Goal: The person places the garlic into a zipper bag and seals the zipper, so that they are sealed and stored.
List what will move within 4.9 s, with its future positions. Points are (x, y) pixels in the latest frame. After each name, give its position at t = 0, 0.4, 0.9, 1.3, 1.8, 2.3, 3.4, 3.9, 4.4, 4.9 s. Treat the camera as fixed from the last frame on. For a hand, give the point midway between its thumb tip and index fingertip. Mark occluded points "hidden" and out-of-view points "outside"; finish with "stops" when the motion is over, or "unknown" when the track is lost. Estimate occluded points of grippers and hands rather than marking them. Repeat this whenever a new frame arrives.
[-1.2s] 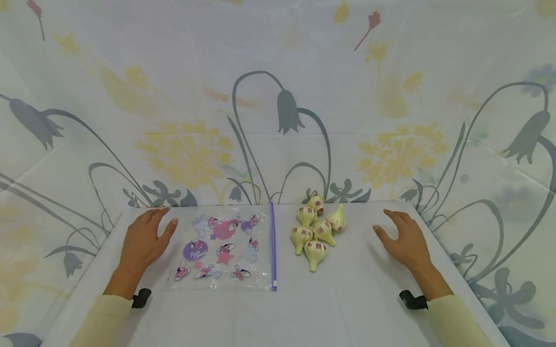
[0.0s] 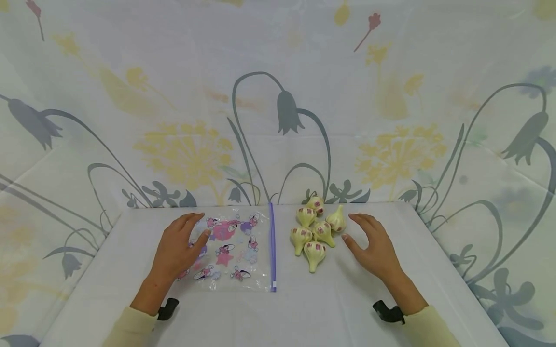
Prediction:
left hand: (209, 223) (226, 226) (241, 230) (252, 236) (258, 241) (261, 254) (260, 260) (260, 259) (273, 264) (275, 264)
right hand: (349, 225) (337, 228) (320, 232) (308, 237) (291, 241) (280, 248) stops

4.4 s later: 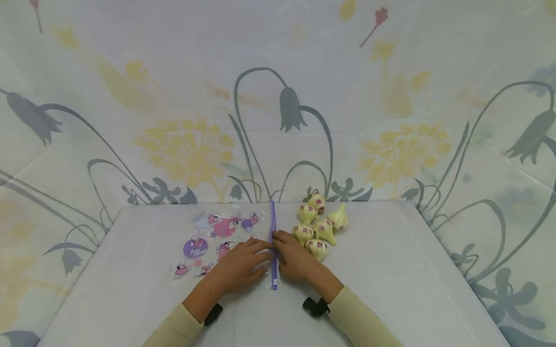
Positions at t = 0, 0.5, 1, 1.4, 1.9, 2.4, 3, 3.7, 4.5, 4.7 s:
right hand: (279, 248) (279, 248) (278, 247) (278, 248) (277, 248) (280, 247) (305, 240) (317, 245) (314, 251) (315, 250)

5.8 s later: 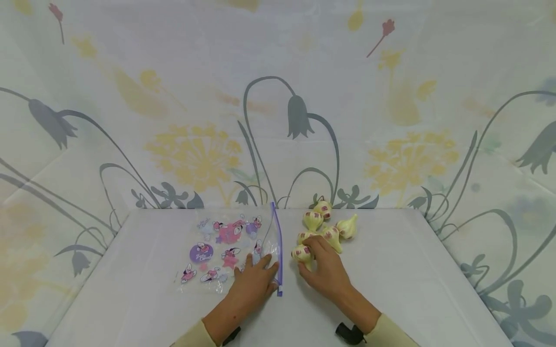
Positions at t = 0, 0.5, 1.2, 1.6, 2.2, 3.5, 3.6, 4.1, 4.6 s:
garlic bulb: (301, 254) (288, 252) (279, 247) (275, 243) (270, 237) (260, 224) (260, 225) (258, 223) (256, 223)
right hand: (302, 253) (288, 251) (280, 242) (278, 240) (273, 234) (271, 228) stops

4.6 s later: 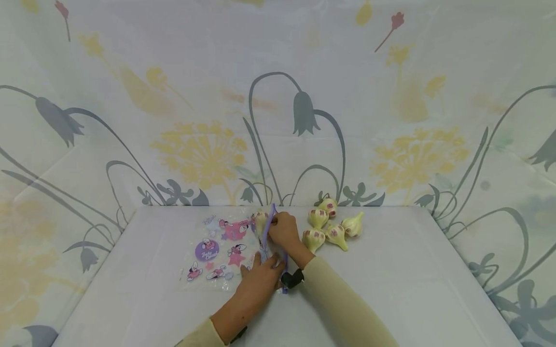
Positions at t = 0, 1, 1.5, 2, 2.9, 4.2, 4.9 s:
garlic bulb: (314, 239) (314, 239) (314, 239) (314, 239) (305, 240) (300, 240) (290, 238)
right hand: (273, 226) (280, 229) (292, 232) (316, 228) (309, 239) (305, 240) (293, 239)

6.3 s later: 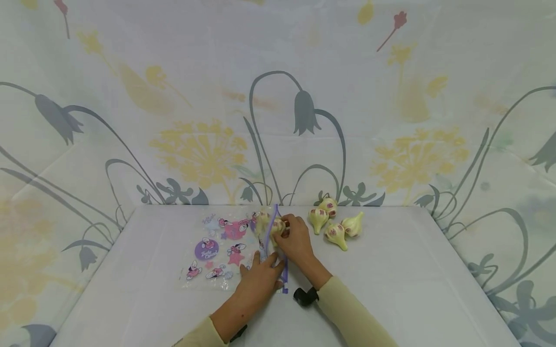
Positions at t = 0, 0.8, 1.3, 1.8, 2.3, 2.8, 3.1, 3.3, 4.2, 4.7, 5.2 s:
garlic bulb: (276, 228) (270, 224) (266, 221) (264, 221) stops
right hand: (280, 226) (275, 224) (277, 225) (273, 222) (276, 225) (281, 226) (289, 226) (296, 224) (325, 221) (329, 227) (326, 232)

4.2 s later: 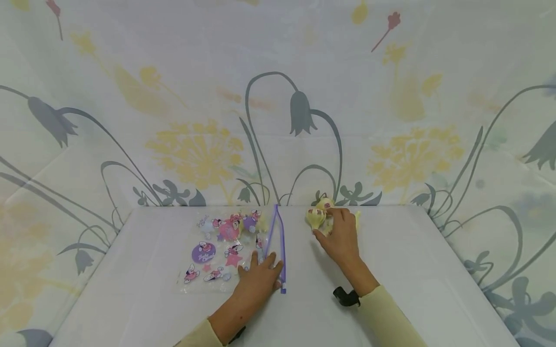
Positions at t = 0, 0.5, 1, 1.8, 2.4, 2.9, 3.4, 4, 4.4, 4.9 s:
garlic bulb: (327, 227) (325, 231) (322, 232) (313, 233) (295, 237) (286, 236) (281, 234) (276, 230) (270, 227) (263, 226)
right hand: (323, 221) (326, 227) (323, 232) (316, 234) (297, 237) (287, 235) (287, 232) (282, 229) (277, 227) (273, 228)

